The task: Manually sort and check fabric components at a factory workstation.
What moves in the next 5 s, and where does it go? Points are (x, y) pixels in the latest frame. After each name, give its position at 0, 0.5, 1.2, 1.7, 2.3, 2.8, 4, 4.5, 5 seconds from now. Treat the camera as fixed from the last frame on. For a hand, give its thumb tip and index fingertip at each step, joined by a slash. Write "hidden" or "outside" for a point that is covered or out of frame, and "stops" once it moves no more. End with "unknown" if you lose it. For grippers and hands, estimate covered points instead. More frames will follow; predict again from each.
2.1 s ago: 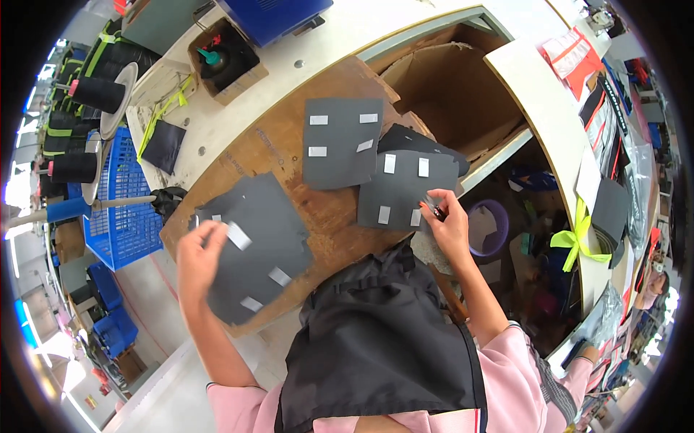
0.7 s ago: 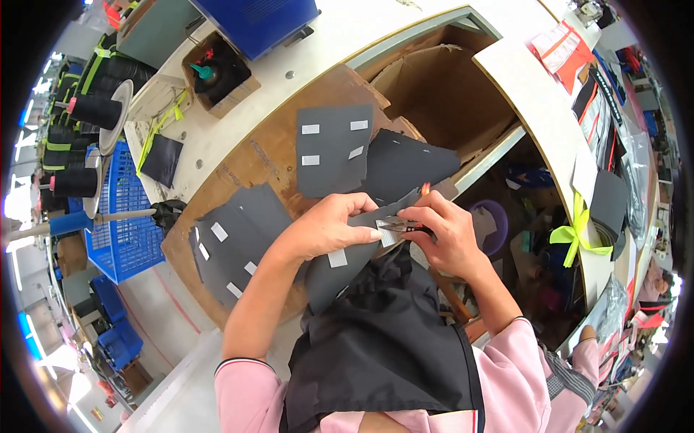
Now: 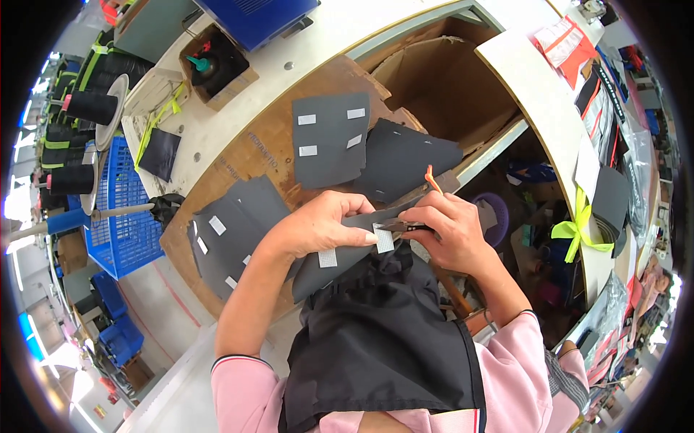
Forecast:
thread snips with orange cord: (403, 227) (409, 228) (404, 204) (372, 233) (401, 211) (402, 186) (377, 228) (391, 208) (395, 217)
gray fabric panel with four white tabs: (352, 252) (344, 252) (332, 251) (335, 262) (332, 192) (330, 211) (336, 248) (341, 253) (338, 243)
right hand: (409, 237)/(408, 216) (409, 234)/(412, 219) (395, 216)/(404, 196) (382, 241)/(376, 225) (386, 219)/(384, 216) (381, 199)/(376, 190) (373, 235)/(375, 217) (371, 227)/(378, 214) (383, 225)/(393, 197)

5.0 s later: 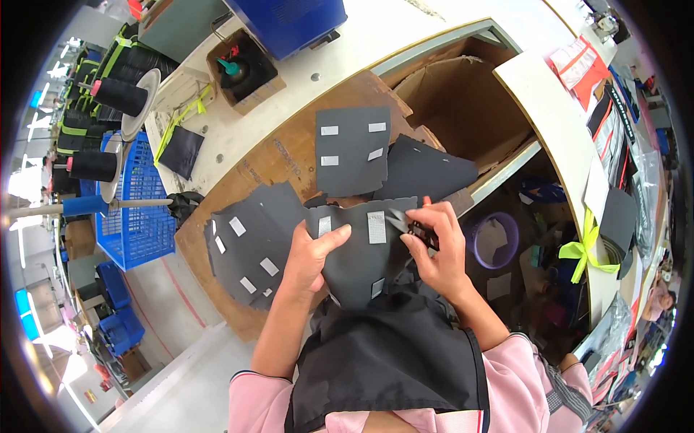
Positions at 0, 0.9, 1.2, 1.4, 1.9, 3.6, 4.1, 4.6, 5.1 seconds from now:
thread snips with orange cord: (414, 229) (451, 188) (455, 173) (460, 173) (422, 277) (404, 247) (414, 243) (433, 220) (405, 248)
gray fabric panel with four white tabs: (358, 251) (266, 253) (261, 247) (247, 250) stops
gray fabric panel with four white tabs: (424, 171) (424, 171) (415, 176) (415, 176) (393, 213) (375, 269) (375, 266) (349, 258) (341, 261)
left hand: (349, 228)/(346, 213) (251, 235)/(229, 215) (242, 232)/(201, 220) (247, 222)/(204, 202) (339, 185)/(391, 193) (368, 244)/(367, 245) (369, 242)/(368, 243) (348, 252)/(352, 241) (359, 243)/(367, 235)
right hand: (403, 236)/(414, 210) (433, 194)/(446, 170) (448, 178)/(464, 159) (452, 178)/(465, 167) (438, 260)/(437, 262) (409, 257)/(408, 240) (407, 251)/(405, 234) (414, 228)/(420, 223) (402, 254)/(403, 235)

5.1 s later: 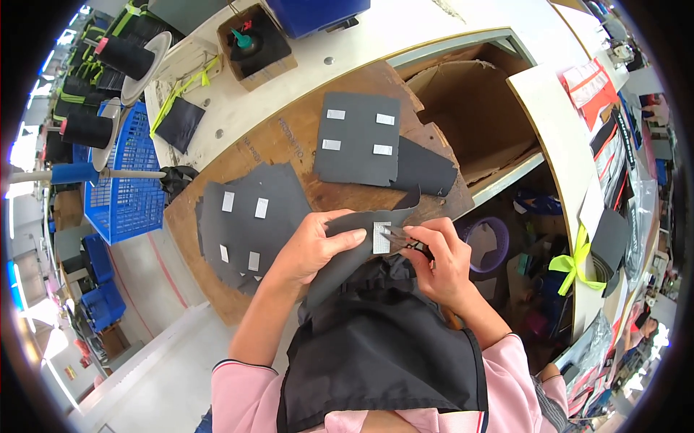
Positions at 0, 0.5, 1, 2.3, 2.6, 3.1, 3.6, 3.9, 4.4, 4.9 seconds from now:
thread snips with orange cord: (410, 242) (410, 243) (411, 240) (429, 217) (398, 227) (407, 239) (424, 230) (416, 221) (417, 217) (404, 245)
gray fabric panel with four white tabs: (354, 251) (351, 255) (347, 254) (373, 232) (353, 240) (355, 244) (352, 245) (349, 245) (370, 263) (347, 264)
left hand: (365, 233)/(372, 226) (364, 236)/(373, 228) (358, 234)/(366, 227) (359, 203)/(361, 205) (359, 204)/(362, 210) (361, 211)/(364, 219) (358, 214)/(359, 221) (335, 216)/(334, 203) (372, 235)/(374, 235) (366, 228)/(370, 231)
right hand: (405, 249)/(410, 230) (411, 245)/(415, 230) (408, 244)/(411, 229) (416, 218)/(431, 194) (393, 238)/(401, 216) (404, 239)/(407, 224) (406, 228)/(413, 209) (401, 231)/(402, 220) (396, 225)/(398, 220) (403, 253)/(406, 232)

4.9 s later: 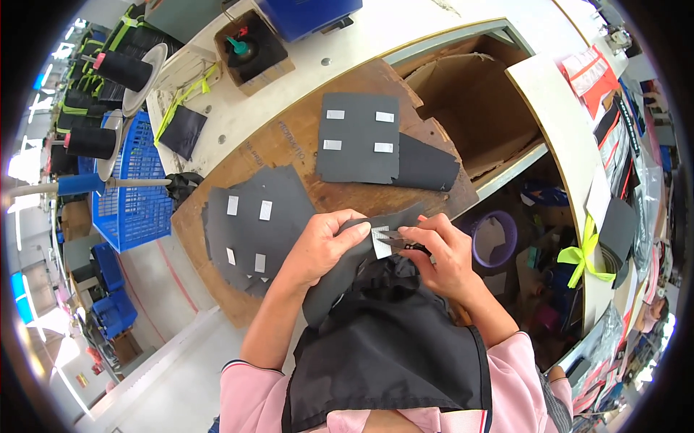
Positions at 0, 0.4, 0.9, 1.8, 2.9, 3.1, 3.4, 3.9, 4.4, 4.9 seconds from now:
thread snips with orange cord: (406, 242) (403, 245) (403, 244) (408, 172) (398, 224) (399, 232) (400, 233) (399, 242) (406, 243) (422, 236)
gray fabric panel with four white tabs: (349, 263) (348, 265) (346, 266) (251, 231) stops
gray fabric panel with four white tabs: (359, 136) (359, 136) (359, 136) (365, 154) (355, 232) (351, 240) (348, 241) (356, 244) stops
left hand: (367, 226)/(371, 230) (367, 230)/(371, 236) (363, 233)/(367, 239) (332, 162)/(310, 117) (360, 215)/(365, 216) (360, 222)/(360, 226) (362, 226)/(363, 230) (365, 234)/(362, 233) (367, 240)/(364, 237) (363, 235)/(362, 235)
right hand: (405, 251)/(407, 229) (398, 252)/(404, 235) (397, 251)/(403, 235) (399, 176)/(398, 170) (399, 232)/(401, 213) (404, 239)/(400, 219) (405, 243)/(401, 223) (410, 247)/(401, 229) (415, 252)/(408, 235) (415, 253)/(414, 229)

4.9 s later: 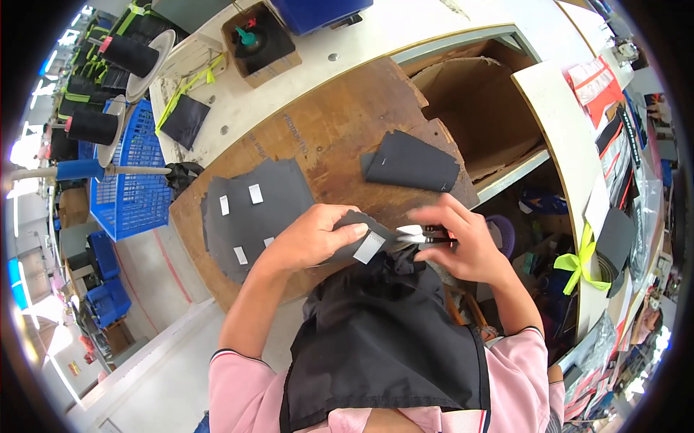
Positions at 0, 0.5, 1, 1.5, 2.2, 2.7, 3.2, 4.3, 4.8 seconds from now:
thread snips with orange cord: (425, 235) (430, 208) (423, 229) (402, 229) (403, 230) (405, 241) (428, 221) (402, 232) (418, 222)
gray fabric panel with four white tabs: (358, 239) (395, 244) (358, 245) (349, 260) (351, 262) (350, 266) (350, 212) (365, 239) (365, 248)
left hand: (366, 231)/(364, 232) (375, 236)/(375, 188) (376, 230)/(381, 218) (374, 242)/(379, 229) (374, 244)/(378, 230) (375, 245)/(379, 235) (349, 191)/(347, 176) (367, 204)/(367, 216) (369, 206)/(368, 224)
right hand: (417, 251)/(417, 228) (409, 224)/(412, 227) (415, 236)/(420, 211) (417, 243)/(410, 222) (413, 243)/(409, 222) (416, 247)/(412, 228) (409, 230)/(412, 214) (401, 242)/(408, 223) (407, 227)/(416, 205)

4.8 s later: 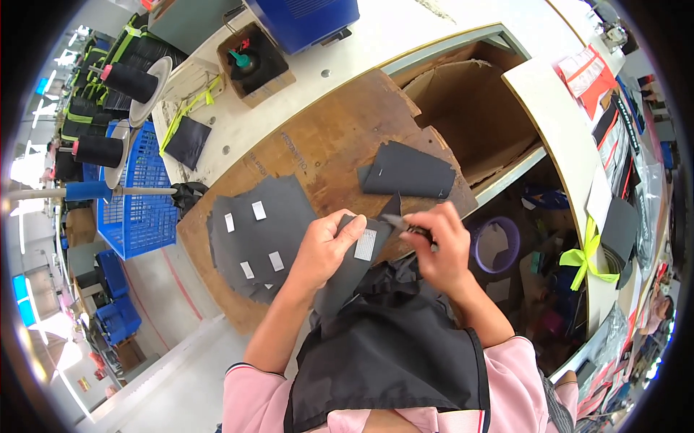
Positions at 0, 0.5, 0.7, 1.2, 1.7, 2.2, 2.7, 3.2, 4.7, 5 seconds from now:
thread snips with orange cord: (412, 228) (405, 222) (406, 231) (400, 250) (408, 232) (443, 171) (440, 242) (426, 193) (420, 233) (419, 228)
gray fabric panel with four white tabs: (352, 254) (375, 259) (361, 271) (344, 270) (340, 264) (258, 238) stops
gray fabric panel with four white tabs: (408, 171) (408, 171) (408, 171) (408, 171) (408, 171) (403, 172) (384, 206) (361, 221) (359, 255) (363, 258)
left hand: (363, 216)/(364, 233) (363, 238)/(370, 219) (373, 262)/(377, 244) (371, 258)/(370, 252) (346, 257)/(349, 248) (259, 206)/(240, 172) (337, 189)/(327, 181) (348, 213)/(357, 153) (373, 219)/(374, 230) (381, 223)/(378, 234)
right hand: (402, 235)/(408, 212) (391, 239)/(394, 241) (386, 248)/(386, 247) (405, 258)/(401, 238) (408, 241)/(407, 222) (438, 184)/(450, 174) (434, 238)/(429, 234) (413, 188)/(406, 161) (416, 238)/(419, 222) (407, 239)/(412, 219)

